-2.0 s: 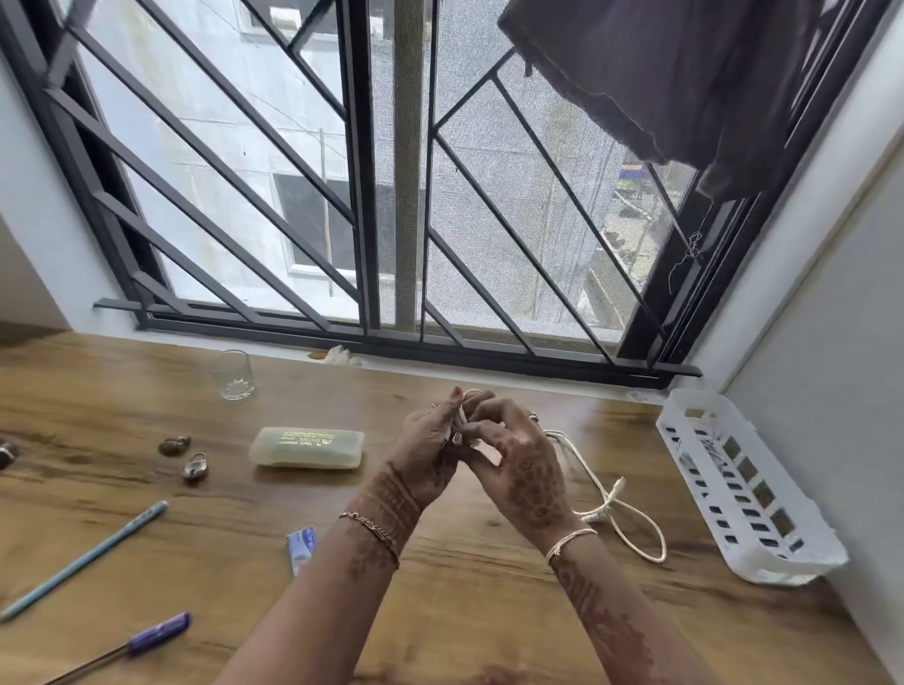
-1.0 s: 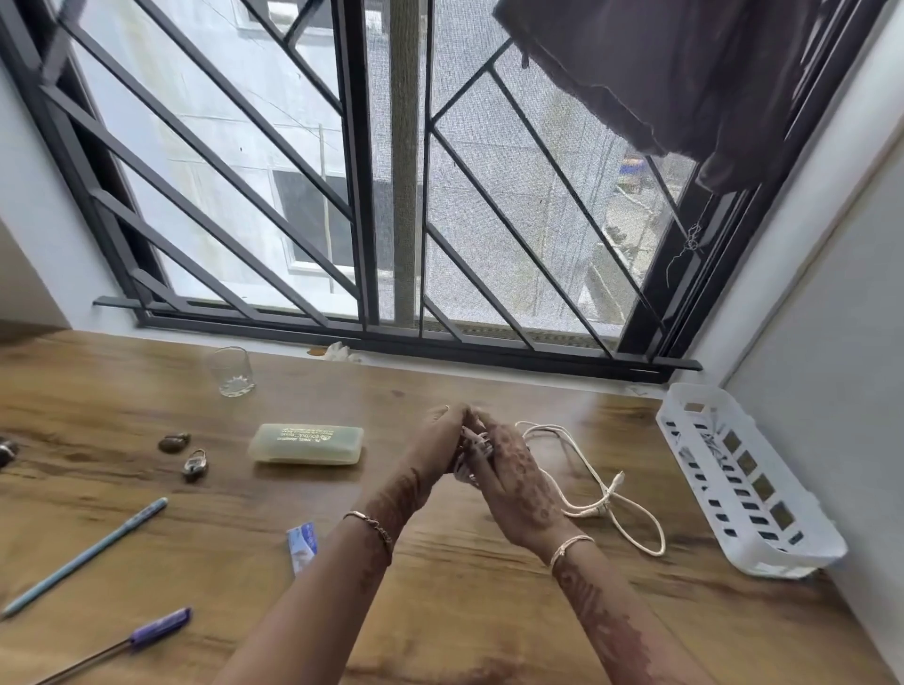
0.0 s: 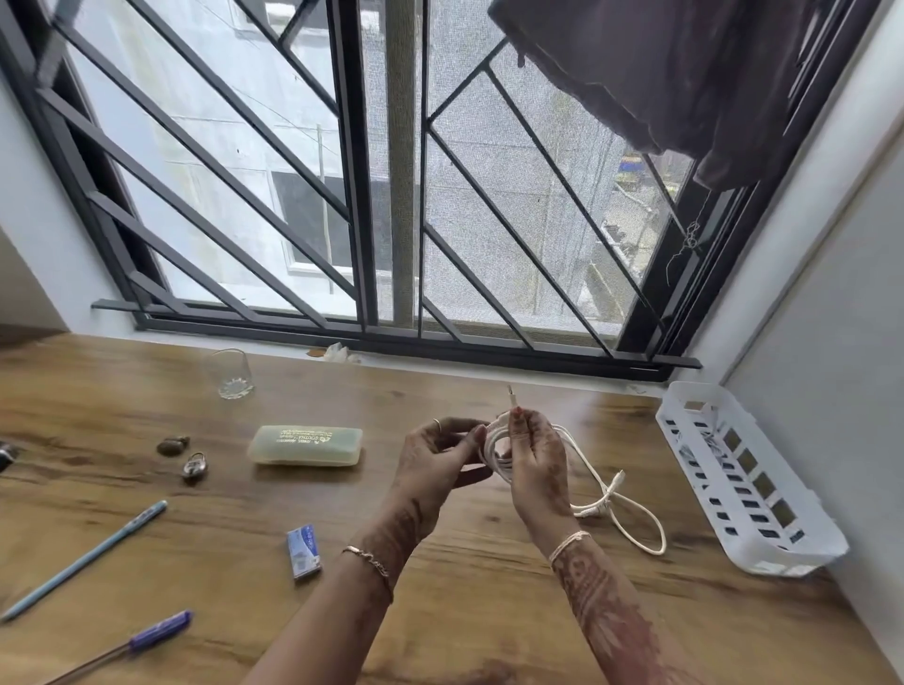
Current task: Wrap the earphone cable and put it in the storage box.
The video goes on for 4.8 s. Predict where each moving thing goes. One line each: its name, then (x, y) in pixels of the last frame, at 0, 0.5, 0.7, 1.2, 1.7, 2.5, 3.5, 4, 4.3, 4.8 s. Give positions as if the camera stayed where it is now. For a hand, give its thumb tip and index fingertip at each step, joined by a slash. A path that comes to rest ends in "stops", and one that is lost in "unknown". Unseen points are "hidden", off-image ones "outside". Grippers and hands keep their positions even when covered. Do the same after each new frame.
white cable: (501, 443) (507, 441) (503, 444) (507, 443) (495, 444) (506, 449) (509, 456) (516, 470) (515, 477) (590, 472)
left hand: (484, 432)/(489, 429) (481, 438)/(492, 430) (484, 437)/(491, 431) (512, 449)/(502, 428) (492, 426)/(489, 416) (483, 408)/(481, 417) (494, 429)/(503, 443) (508, 445)/(508, 442) (511, 442)/(513, 425) (594, 449)/(590, 433)
right hand: (512, 407)/(496, 423) (516, 394)/(500, 407) (521, 401)/(494, 414) (513, 404)/(514, 413) (501, 407)/(500, 410) (515, 415)/(525, 414) (519, 412)/(530, 418) (531, 428)/(538, 429) (532, 451)/(533, 440) (588, 442)/(591, 438)

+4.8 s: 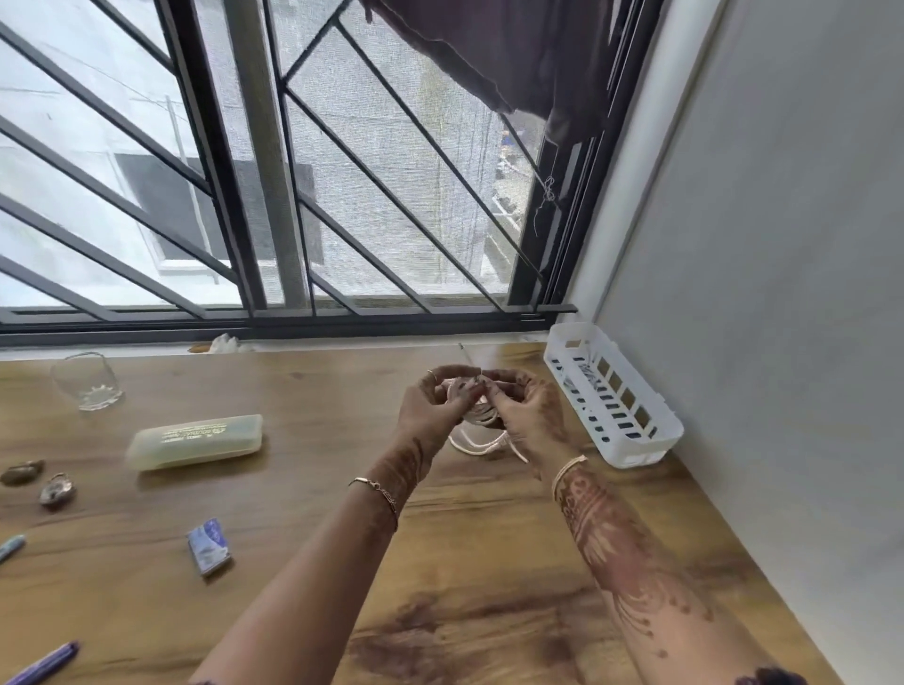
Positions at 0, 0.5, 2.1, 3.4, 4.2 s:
white cable: (479, 403) (581, 376) (587, 363) (613, 404) (613, 404)
white cable: (483, 443) (483, 443) (483, 443) (464, 429) (342, 477)
left hand: (487, 387)/(482, 374) (566, 356)/(560, 355) (545, 381)/(550, 379) (437, 398)/(440, 402) (334, 319)/(359, 326)
right hand: (482, 383)/(484, 379) (585, 361)/(584, 352) (592, 382)/(573, 378) (450, 412)/(453, 408) (364, 381)/(357, 383)

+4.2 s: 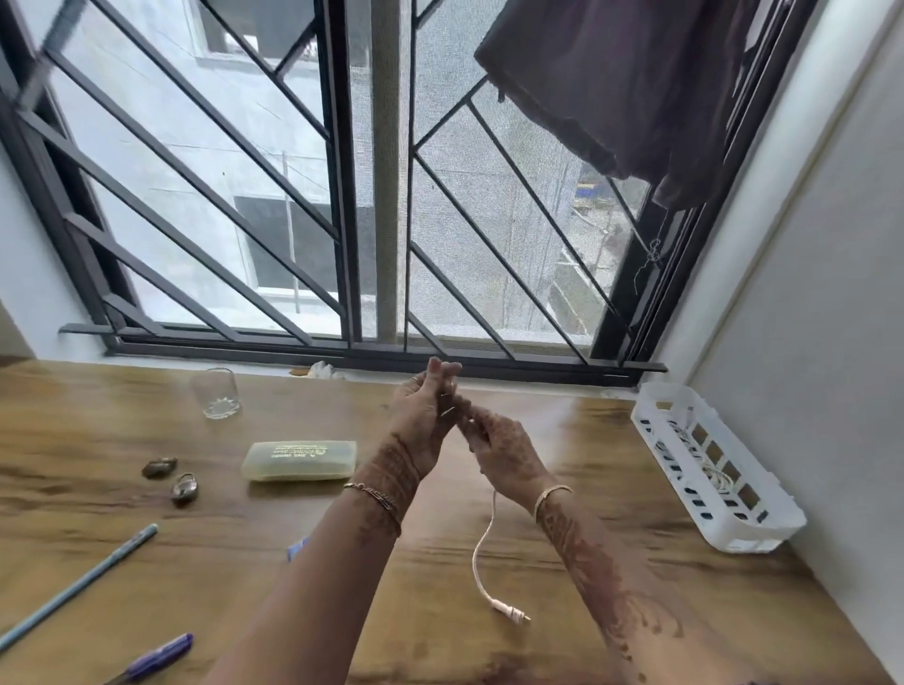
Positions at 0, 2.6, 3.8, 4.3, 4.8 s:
white cable: (487, 516) (481, 449) (505, 511) (484, 421) (500, 535)
left hand: (442, 359)/(464, 367) (475, 421)/(475, 441) (449, 391)/(462, 406) (478, 389)/(487, 428) (441, 357)/(462, 368)
right hand: (460, 420)/(452, 421) (498, 451)/(498, 446) (472, 444)/(472, 452) (484, 390)/(489, 409) (474, 413)/(463, 421)

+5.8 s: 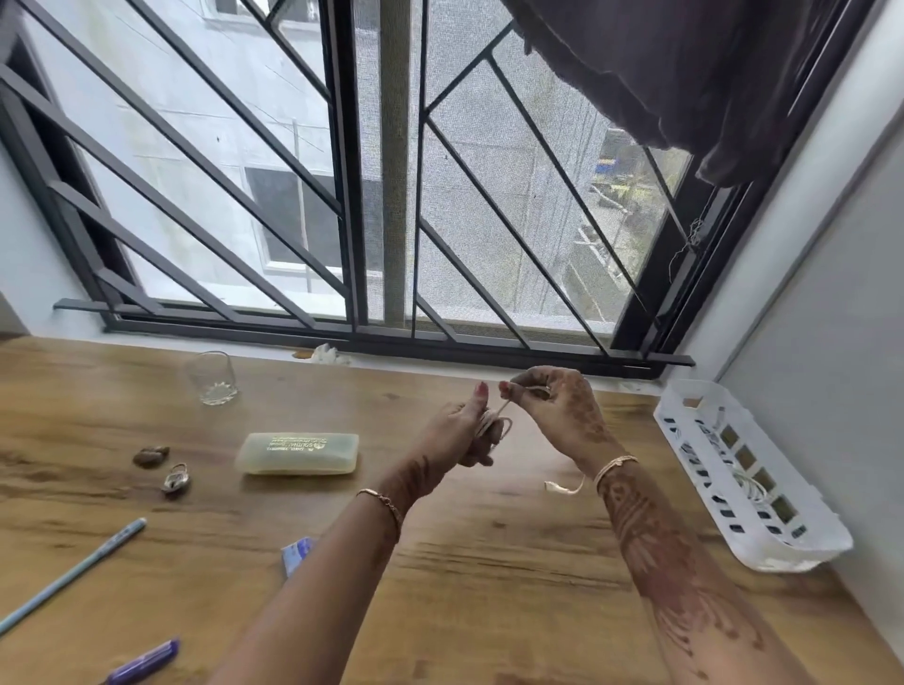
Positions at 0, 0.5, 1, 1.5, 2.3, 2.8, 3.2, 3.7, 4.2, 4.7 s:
white cable: (499, 422) (467, 407) (453, 451) (482, 452) (470, 459) (468, 464) (470, 453) (473, 444) (477, 448) (482, 453)
left hand: (487, 383)/(495, 432) (445, 372)/(460, 388) (449, 385)/(461, 409) (479, 408)/(488, 476) (459, 422)/(467, 428) (458, 430)/(474, 442) (454, 404)/(454, 430) (457, 396)/(465, 417) (477, 422)/(475, 433) (480, 425)/(487, 442)
right hand: (495, 387)/(503, 392) (487, 427)/(476, 432) (469, 457)/(463, 453) (489, 424)/(489, 424) (478, 430)/(475, 419) (476, 458)/(458, 430) (471, 446)/(474, 426) (473, 433)/(471, 412) (499, 416)/(497, 419) (505, 418)/(508, 416)

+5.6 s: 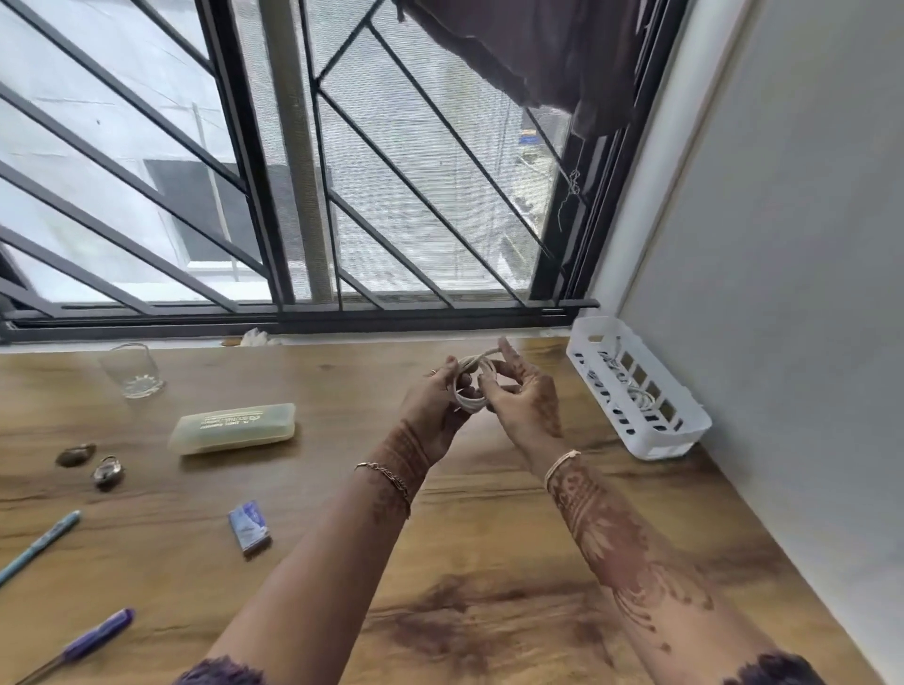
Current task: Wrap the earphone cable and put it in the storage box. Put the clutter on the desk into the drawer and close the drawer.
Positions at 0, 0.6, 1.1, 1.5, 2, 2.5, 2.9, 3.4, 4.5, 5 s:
white cable: (475, 383) (642, 379) (643, 402) (638, 410) hidden hidden hidden hidden hidden hidden
left hand: (461, 359)/(479, 366) (620, 378)/(623, 376) (632, 402)/(620, 398) (623, 400)/(620, 397) (572, 404)/(576, 396) (417, 459)/(420, 454) (328, 604)/(342, 589) outside outside outside
right hand: (482, 372)/(501, 338) (656, 371)/(652, 331) (664, 394)/(636, 365) (659, 399)/(632, 387) (618, 380)/(608, 359) (443, 465)/(440, 434) (368, 615)/(367, 588) outside outside outside

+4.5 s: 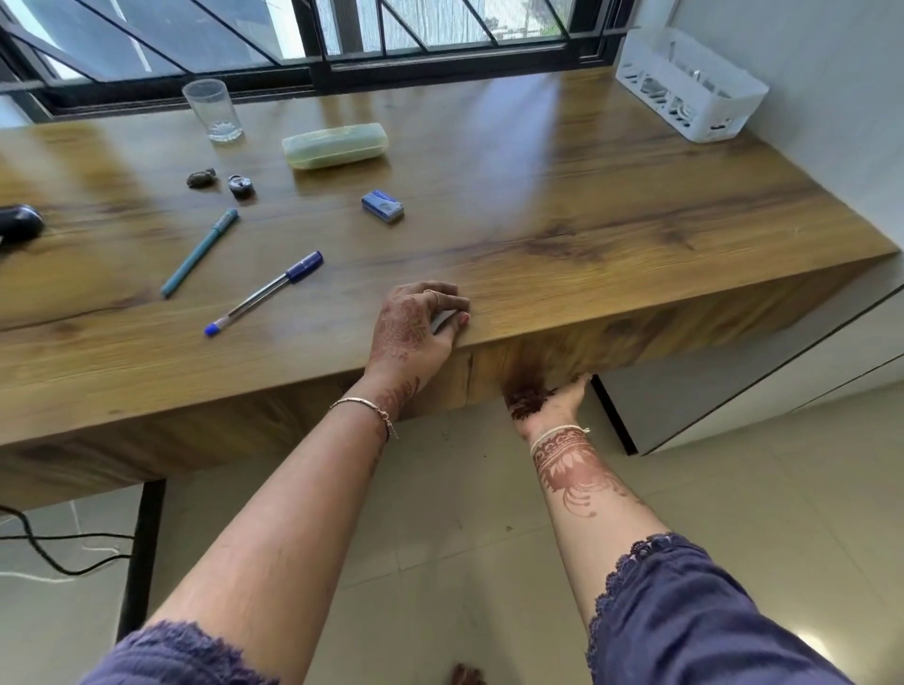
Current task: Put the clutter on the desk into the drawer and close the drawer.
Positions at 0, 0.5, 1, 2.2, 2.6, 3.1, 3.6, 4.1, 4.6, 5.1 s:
wooden desk drawer: (621, 343) (625, 366) (618, 374) (641, 422) stops
teal pen: (199, 253) (199, 253) (199, 253) (199, 253) (199, 253) (221, 237) (288, 275) (453, 407) (461, 490) (461, 492)
clear pen with blue cap: (264, 292) (264, 292) (264, 292) (264, 292) (264, 292) (277, 299) (345, 291) (506, 383) (508, 487) (494, 489)
left hand: (465, 315)/(468, 302) (471, 327)/(474, 309) (502, 434)/(497, 413) (503, 393)/(510, 385) (319, 306)/(325, 301) (184, 242)/(195, 230) (264, 262)/(268, 257) (453, 424)/(441, 402) (469, 498)/(437, 462) (479, 490)/(433, 447)
right hand: (583, 364)/(534, 358) (597, 410)/(552, 401) (665, 420)/(717, 430) (547, 355)/(569, 381) (405, 284)/(412, 292) (241, 272)/(277, 271) (317, 273)/(332, 264) (488, 387)/(488, 381) (501, 477)/(503, 474) (493, 470)/(502, 457)

